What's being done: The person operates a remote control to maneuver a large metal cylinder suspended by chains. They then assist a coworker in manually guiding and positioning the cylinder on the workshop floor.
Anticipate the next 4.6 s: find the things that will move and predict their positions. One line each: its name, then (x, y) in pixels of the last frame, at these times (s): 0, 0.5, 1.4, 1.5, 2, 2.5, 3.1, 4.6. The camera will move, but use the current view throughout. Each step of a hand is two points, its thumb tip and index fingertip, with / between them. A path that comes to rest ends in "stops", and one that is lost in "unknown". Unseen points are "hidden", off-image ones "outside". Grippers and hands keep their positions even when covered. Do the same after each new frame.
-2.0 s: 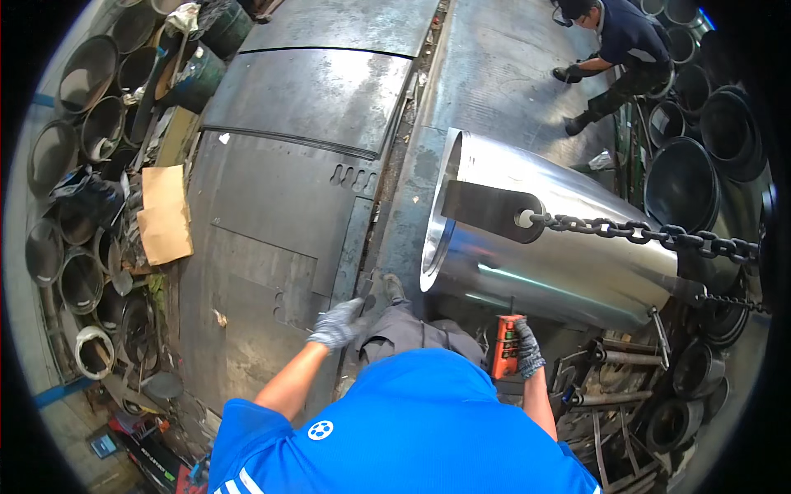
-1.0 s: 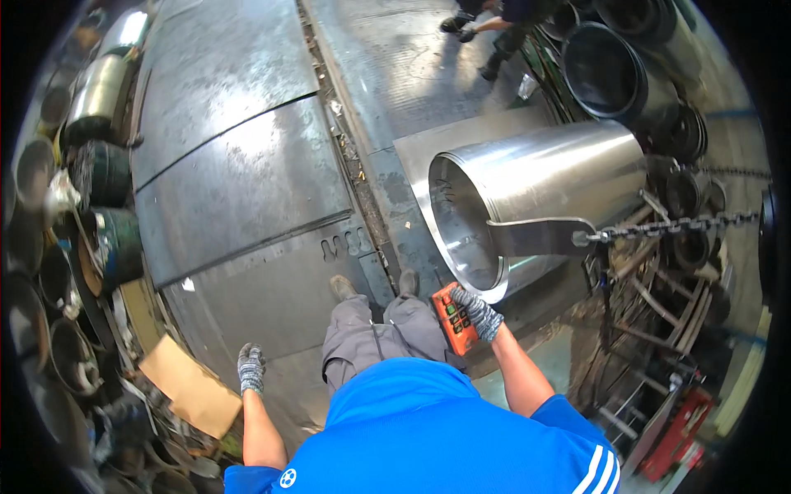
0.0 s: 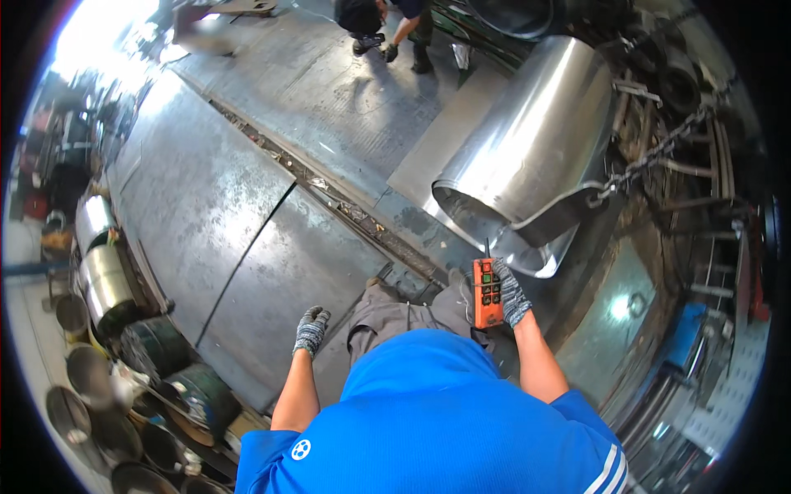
orange crane remote control: (487, 293) (475, 312) (408, 211) (388, 200) (376, 176) (386, 192) (396, 199) (391, 182)
left hand: (327, 313)/(323, 309) (324, 273)/(320, 270) (372, 134)/(371, 140) (369, 132)/(367, 138) (376, 164)/(371, 167) (393, 175)/(392, 178) (406, 170)/(399, 172) (397, 181)/(392, 182)
right hand: (497, 261)/(483, 269) (492, 285)/(475, 287) (433, 203)/(423, 203) (418, 194)/(413, 199) (401, 180)/(393, 177) (401, 196)/(396, 195) (408, 206)/(407, 205) (409, 190)/(407, 186)

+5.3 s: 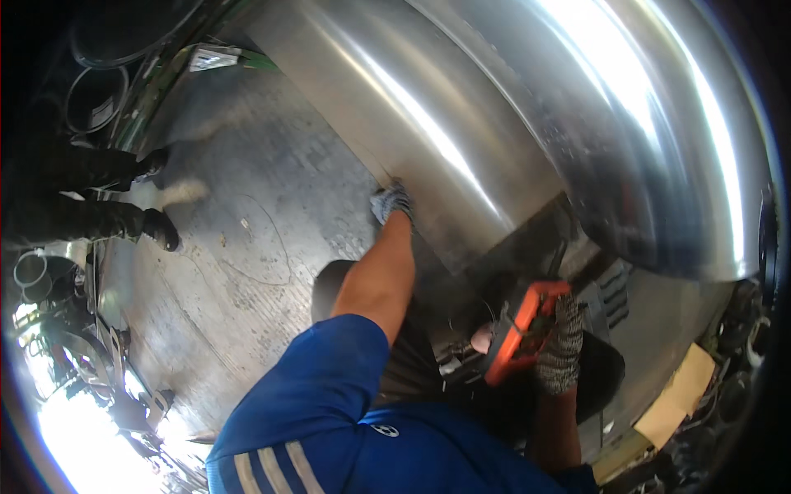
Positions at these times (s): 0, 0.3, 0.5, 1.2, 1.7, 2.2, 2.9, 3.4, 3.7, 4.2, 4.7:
orange crane remote control: (525, 330) (612, 381) (675, 401) (571, 342) (569, 339) (555, 315) (561, 303) (563, 300) (563, 294) (565, 280) (571, 295)
flat shiny metal sheet: (414, 130) (449, 141) (492, 160) (599, 238) (596, 253) (604, 251) (466, 152) (448, 146) (424, 131) (413, 128) (422, 125)
left hand: (394, 179)/(377, 195) (398, 230)/(395, 206) (421, 270)/(427, 248) (482, 247)/(493, 239) (477, 255)/(480, 247) (473, 261)/(486, 242) (417, 256)/(425, 229) (433, 245)/(425, 224) (434, 220)/(411, 210) (433, 204)/(402, 208) (470, 227)/(434, 205)
right hand: (566, 299)/(546, 290) (664, 360)/(646, 328) (702, 409)/(696, 369) (602, 341)/(591, 329) (596, 333)/(582, 323) (582, 309)/(568, 300) (590, 293)/(575, 287) (593, 286)/(577, 283) (592, 277)/(577, 271) (603, 299)/(591, 290) (614, 301)/(605, 289)

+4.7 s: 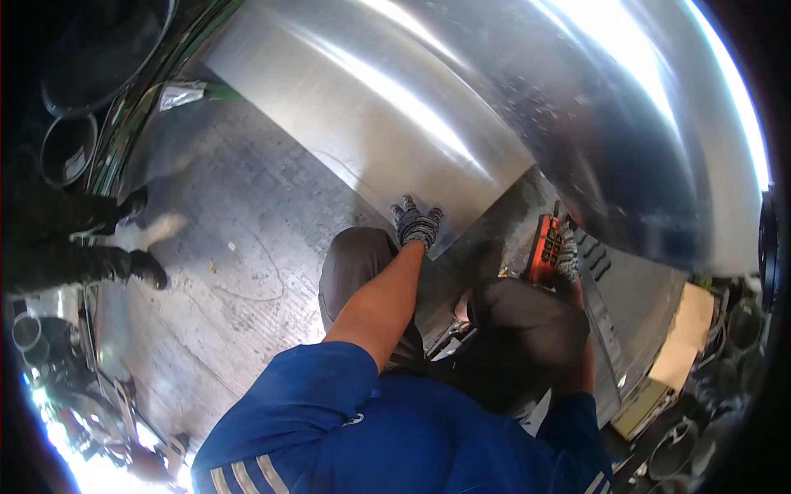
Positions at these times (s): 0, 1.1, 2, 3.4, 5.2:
orange crane remote control: (546, 249) (545, 240) (512, 215) (536, 238) (569, 235)
flat shiny metal sheet: (377, 123) (403, 144) (489, 158) (498, 137) (513, 133)
left hand: (438, 210)/(402, 198) (442, 228)/(416, 221) (411, 240)/(404, 247) (426, 223)/(424, 228) (436, 228)/(444, 236)
right hand: (588, 244)/(577, 236) (559, 211)/(545, 217) (526, 187)/(515, 190) (552, 209)/(537, 211) (592, 210)/(575, 208)

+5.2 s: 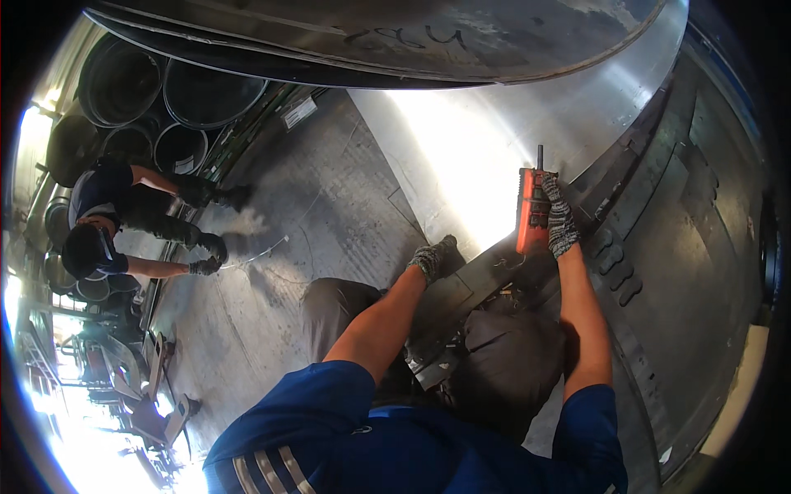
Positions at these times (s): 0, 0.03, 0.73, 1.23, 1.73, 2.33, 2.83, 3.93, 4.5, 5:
orange crane remote control: (533, 210) (532, 209) (541, 210) (547, 234) (545, 245) (548, 249) (563, 192) (573, 193) (573, 192) (564, 216)
flat shiny metal sheet: (494, 142) (493, 142) (485, 140) (467, 135) (451, 133) (469, 131) (496, 135) (521, 136) (523, 144) (499, 139)
left hand: (443, 235)/(453, 246) (446, 236)/(456, 247) (462, 242)/(460, 258) (469, 238)/(461, 253) (435, 251)/(439, 246) (445, 244)/(455, 238) (454, 233)/(466, 248) (466, 242)/(466, 256) (470, 262)/(469, 265) (465, 263)/(457, 262)
right hand: (548, 178)/(537, 183) (550, 178)/(539, 183) (549, 180)/(539, 185) (569, 202)/(553, 205) (567, 223)/(552, 223) (564, 227)/(552, 230) (579, 175)/(572, 172) (586, 176)/(580, 171) (588, 176)/(584, 173) (596, 198)/(583, 196)

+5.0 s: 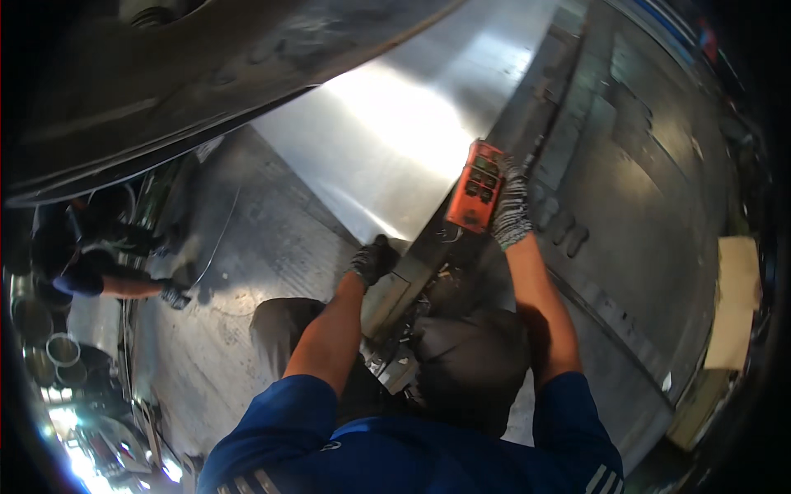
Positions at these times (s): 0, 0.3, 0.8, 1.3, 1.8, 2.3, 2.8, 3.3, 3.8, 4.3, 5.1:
orange crane remote control: (478, 185) (490, 208) (488, 206) (489, 213) (480, 212) (487, 219) (491, 217) (487, 220) (488, 224) (492, 231) (500, 243)
flat shiny metal sheet: (402, 123) (401, 120) (392, 124) (390, 139) (366, 147) (381, 142) (385, 146) (392, 159) (394, 174) (391, 165) (382, 177)
left hand: (396, 254)/(390, 256) (399, 254)/(393, 255) (390, 227)/(402, 239) (396, 224)/(405, 237) (391, 238)/(397, 244) (394, 230)/(401, 236) (389, 232)/(397, 241) (396, 243)/(389, 241) (378, 262)/(384, 244) (392, 253)/(385, 245) (394, 235)/(398, 244)
right hand: (509, 159)/(496, 160) (506, 184)/(495, 183) (499, 182)/(487, 183) (498, 189)/(489, 192) (492, 190)/(482, 192) (500, 192)/(488, 194) (501, 192)/(490, 194) (497, 193)/(487, 198) (498, 199)/(489, 205) (502, 207)/(494, 212) (511, 218)/(502, 219)

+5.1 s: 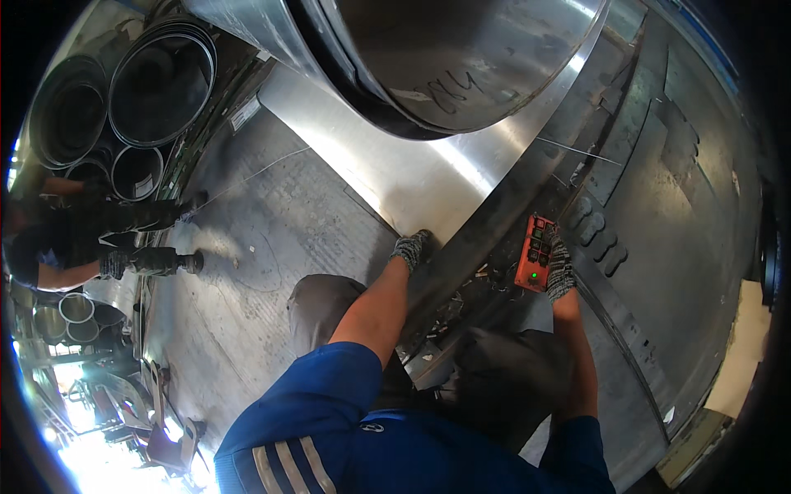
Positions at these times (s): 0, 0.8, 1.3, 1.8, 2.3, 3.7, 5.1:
orange crane remote control: (536, 253) (526, 254) (538, 246) (578, 253) (592, 349) (577, 351) (659, 388)
large rolled metal cylinder: (414, 59) (414, 59) (414, 59) (383, 72) (355, 49) (383, 2) (402, 22)
flat shiny metal sheet: (414, 167) (376, 168) stops
left hand: (424, 230)/(427, 238) (400, 181)/(400, 181) (201, 6)/outside unknown
right hand: (551, 228)/(540, 228) (542, 232)/(529, 236) (554, 223)/(543, 223) (600, 224)/(588, 223) (627, 308)/(607, 306) (648, 297)/(612, 287) (729, 322)/(678, 300)

